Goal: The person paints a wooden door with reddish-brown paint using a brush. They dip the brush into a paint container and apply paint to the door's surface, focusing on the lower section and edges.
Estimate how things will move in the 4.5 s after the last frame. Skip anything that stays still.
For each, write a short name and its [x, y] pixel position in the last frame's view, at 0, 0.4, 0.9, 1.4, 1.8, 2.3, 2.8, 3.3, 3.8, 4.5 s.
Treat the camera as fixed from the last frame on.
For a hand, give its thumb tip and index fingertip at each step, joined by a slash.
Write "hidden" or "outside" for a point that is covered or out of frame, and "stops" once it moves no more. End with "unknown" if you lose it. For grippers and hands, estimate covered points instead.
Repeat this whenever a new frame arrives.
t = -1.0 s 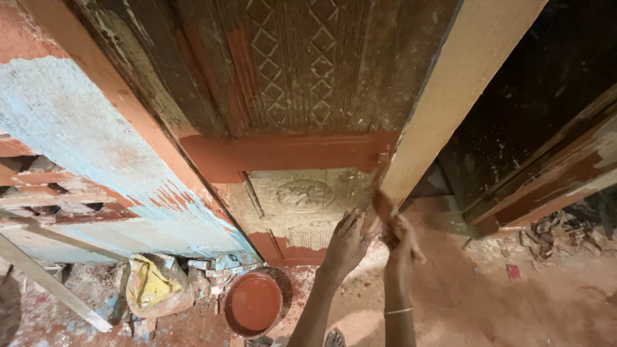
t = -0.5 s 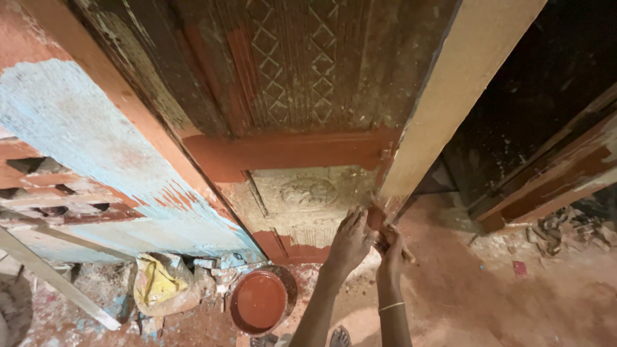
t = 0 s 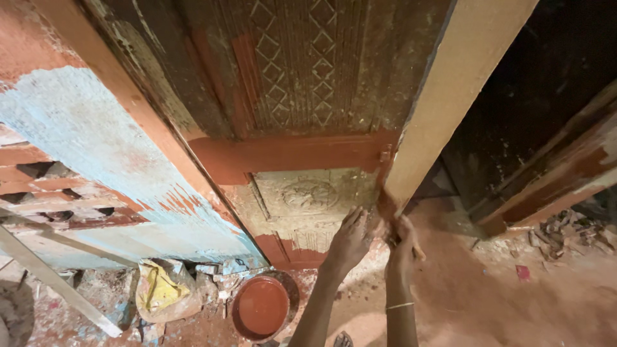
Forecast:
wooden-handled paintbrush: [395, 222] [417, 201] [407, 214] [373, 216] [397, 207] [428, 208] [382, 210] [423, 212] [374, 210] [382, 214]
left hand: [375, 230]/[363, 207] [370, 232]/[360, 208] [368, 230]/[358, 211] [362, 231]/[356, 213] [363, 233]/[363, 220] [364, 232]/[356, 218] [364, 228]/[357, 220] [361, 220]/[353, 204] [368, 230]/[364, 213] [367, 236]/[360, 218]
right hand: [412, 211]/[404, 205] [424, 211]/[418, 198] [414, 222]/[409, 213] [377, 227]/[375, 214] [393, 217]/[392, 209] [405, 168]/[402, 159] [379, 219]/[376, 213] [409, 178]/[405, 171] [392, 214]/[389, 209] [395, 218]/[391, 214]

